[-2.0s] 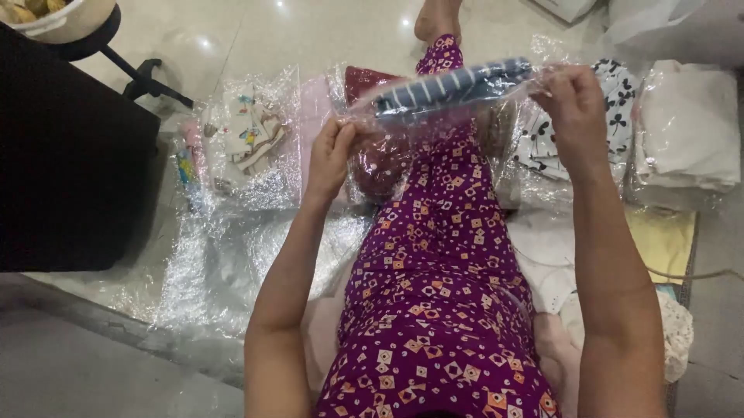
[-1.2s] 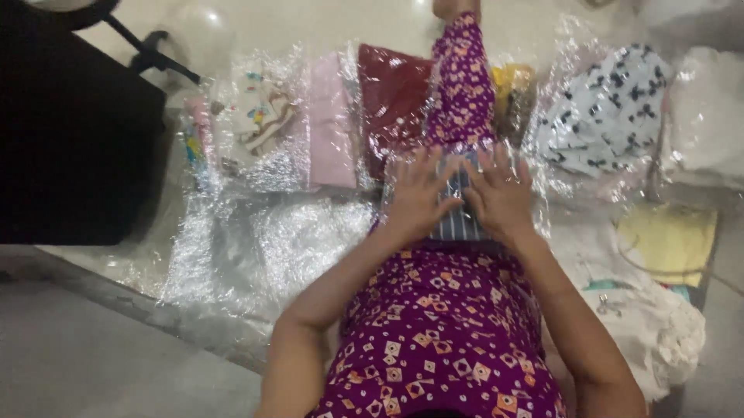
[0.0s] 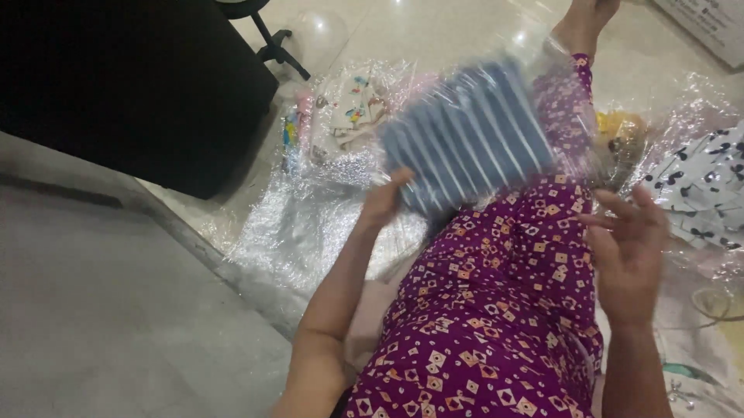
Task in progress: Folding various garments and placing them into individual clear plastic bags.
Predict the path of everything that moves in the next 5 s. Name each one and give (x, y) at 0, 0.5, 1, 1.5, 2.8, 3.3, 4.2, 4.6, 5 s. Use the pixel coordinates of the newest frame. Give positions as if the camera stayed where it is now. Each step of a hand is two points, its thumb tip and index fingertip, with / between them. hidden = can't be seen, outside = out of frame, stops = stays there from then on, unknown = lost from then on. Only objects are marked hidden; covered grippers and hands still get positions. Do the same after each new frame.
blue striped garment in clear bag: (467, 137) (356, 109) stops
white garment: (650, 303) (650, 303) (650, 303) (650, 303) (493, 197) (504, 207) (518, 226) (523, 217) (515, 226)
left hand: (406, 177)/(411, 172) (370, 155)/(369, 186) (472, 219)/(455, 227) (510, 253)/(501, 252) (469, 178)/(501, 196) (504, 202)/(473, 216) (456, 186)/(453, 199) (451, 194)/(453, 207) (443, 194)/(446, 196)
right hand: (594, 235)/(635, 185) (528, 282)/(527, 258) (717, 356)/outside (680, 327)/(712, 331) (469, 228)/(503, 182) (552, 230)/(541, 222) (609, 243)/(635, 226) (580, 210)/(605, 181) (588, 216)/(572, 206)

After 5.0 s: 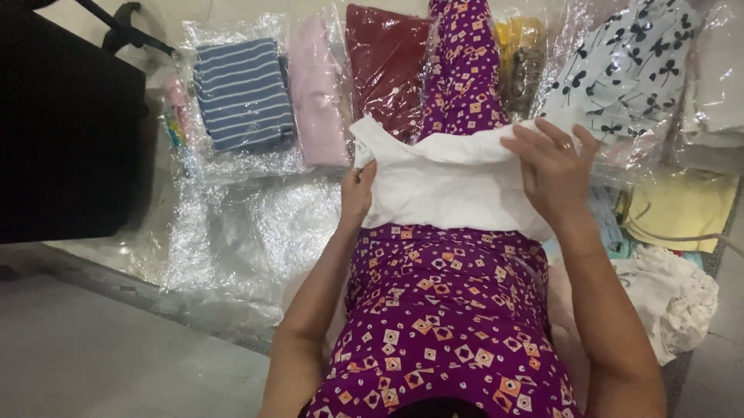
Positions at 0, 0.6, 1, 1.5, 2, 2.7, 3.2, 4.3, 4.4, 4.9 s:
clear plastic bag: hidden hidden (286, 234) (286, 234) (287, 233) (277, 244) hidden (431, 116) (440, 107) (428, 87)
left hand: (372, 163)/(376, 163) (350, 167)/(361, 172) (440, 159)/(444, 120) (437, 187)/(429, 153) (314, 221)/(298, 219) (297, 223)/(300, 224) (367, 147)/(356, 135) (457, 141)/(465, 129) (438, 118)/(441, 106) (441, 92)/(442, 78)
right hand: (520, 152)/(502, 146) (426, 206)/(429, 170) (490, 204)/(472, 167) (449, 191)/(444, 166) (452, 192)/(448, 167) (453, 196)/(449, 172) (468, 242)/(467, 166) (516, 156)/(500, 136) (521, 161)/(503, 139) (449, 186)/(433, 160)

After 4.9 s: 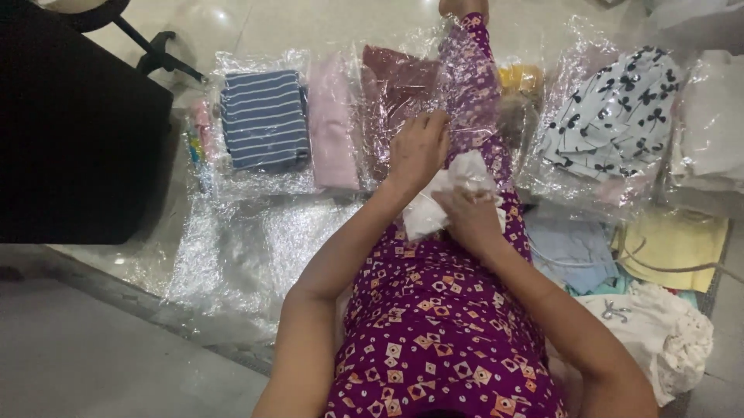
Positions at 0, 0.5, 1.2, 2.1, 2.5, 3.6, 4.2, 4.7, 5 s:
white garment: (453, 200) (505, 228) (495, 183) (459, 127) (459, 126) (462, 196) stops
clear plastic bag: (436, 122) (456, 145) (498, 159) (463, 185) (468, 187) (462, 204) (461, 204) (463, 211) (464, 211)
left hand: (443, 131)/(445, 119) (496, 177)/(504, 168) (536, 205)/(540, 198) (408, 186)/(413, 195) (416, 188)/(417, 194) (423, 206)/(417, 178) (459, 206)/(459, 176) (421, 217)/(390, 198) (422, 212)/(410, 224)
right hand: (449, 215)/(435, 191) (517, 235)/(547, 231) (512, 195)/(513, 194) (548, 165)/(559, 130) (545, 145)/(558, 145) (513, 216)/(507, 198) (461, 198)/(473, 171) (508, 237)/(551, 210) (512, 246)/(549, 214)

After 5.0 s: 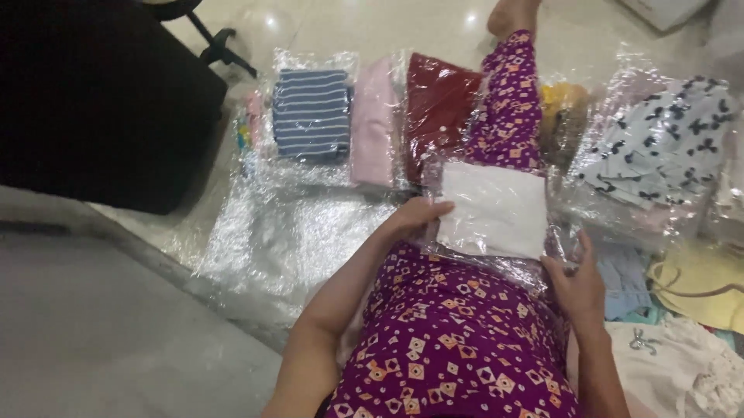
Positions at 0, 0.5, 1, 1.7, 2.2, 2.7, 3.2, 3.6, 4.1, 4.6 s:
white garment: (493, 210) (366, 78) (386, 112) stops
clear plastic bag: (493, 221) (373, 87) (384, 113) stops
light blue baby pants: (622, 279) (622, 279) (622, 279) (594, 266) (541, 229) (491, 203) (482, 202) (484, 190) (489, 212) (489, 215)
left hand: (452, 214)/(438, 226) (351, 137)/(358, 151) (444, 217)/(443, 234) (477, 224)/(464, 230) (499, 242)/(513, 215) (485, 230)/(481, 202) (451, 192)/(451, 198) (393, 168)/(394, 155) (400, 197)/(398, 199) (402, 196)/(396, 199)
right hand: (541, 258)/(583, 231) (537, 253)/(556, 226) (552, 248)/(544, 238) (594, 276)/(603, 260) (556, 236)/(557, 200) (519, 215)/(539, 210) (501, 206)/(525, 184) (572, 196)/(585, 198) (466, 244)/(468, 217) (540, 265)/(542, 257)

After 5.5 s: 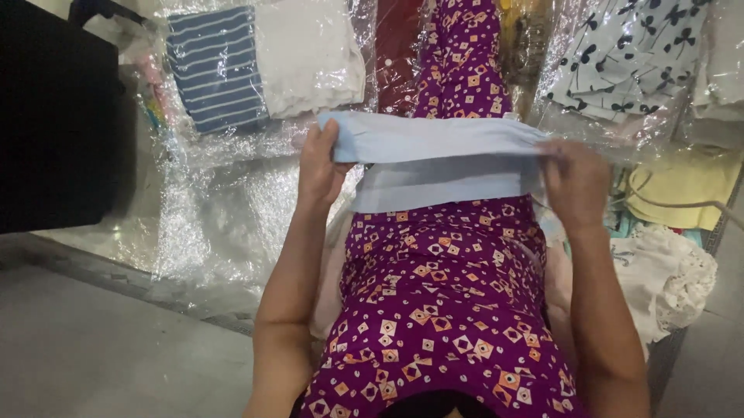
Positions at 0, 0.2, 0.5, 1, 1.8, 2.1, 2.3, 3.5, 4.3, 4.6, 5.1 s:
light blue baby pants: (442, 157) (449, 161) (452, 167) (456, 174) (498, 148) (488, 145) (483, 145) (492, 159) stops
clear plastic bag: hidden hidden hidden hidden (269, 219) (269, 219) (271, 221) (385, 180) (451, 100) (467, 88) (470, 55)
left hand: (330, 122)/(334, 125) (328, 148)/(334, 140) (345, 189)/(342, 185) (370, 191)/(361, 187) (398, 178)/(393, 164) (331, 205)/(312, 198) (312, 220)/(292, 211) (444, 116)/(474, 99) (489, 143)/(482, 106) (502, 151)/(497, 94) (448, 129)/(445, 65)
right hand: (543, 157)/(545, 156) (562, 126)/(552, 112) (575, 192)/(544, 170) (526, 170)/(543, 169) (559, 156)/(564, 133) (503, 151)/(510, 130) (490, 163)/(487, 150) (613, 158)/(538, 99) (526, 126)/(509, 116) (534, 133)/(505, 115) (436, 155)/(420, 116)

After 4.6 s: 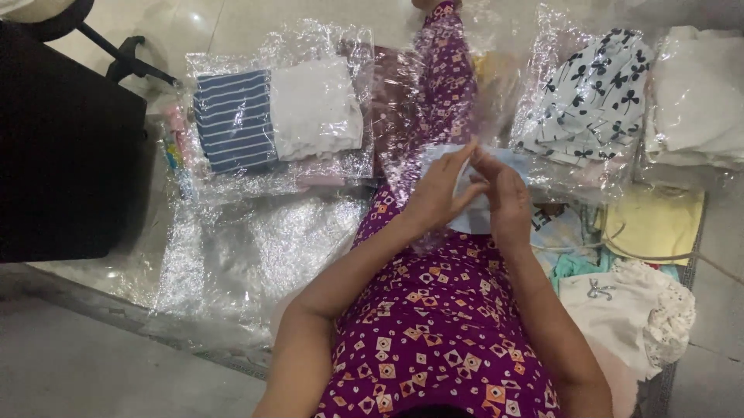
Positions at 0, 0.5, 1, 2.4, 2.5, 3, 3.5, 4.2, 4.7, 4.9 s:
light blue baby pants: (477, 188) (477, 188) (477, 188) (474, 184) (476, 185) (494, 230) (438, 132) (442, 137) (450, 133) (443, 112)
clear plastic bag: (448, 134) (446, 109) (432, 94) (430, 129) (428, 128) (423, 136) (431, 154) (458, 192) (464, 192) (459, 121)
left hand: (483, 187)/(475, 140) (435, 167)/(431, 117) (394, 162)/(413, 140) (435, 116)/(436, 103) (436, 116)/(436, 106) (491, 163)/(508, 135) (518, 233)/(525, 217) (392, 204)/(396, 211) (393, 188)/(402, 184) (355, 137)/(369, 146)
right hand: (507, 171)/(483, 157) (425, 187)/(411, 157) (432, 176)/(438, 140) (469, 186)/(455, 173) (492, 198)/(482, 184) (504, 202)/(499, 198) (455, 140)/(460, 136) (523, 155)/(515, 130) (535, 113)/(531, 119) (556, 88)/(559, 94)

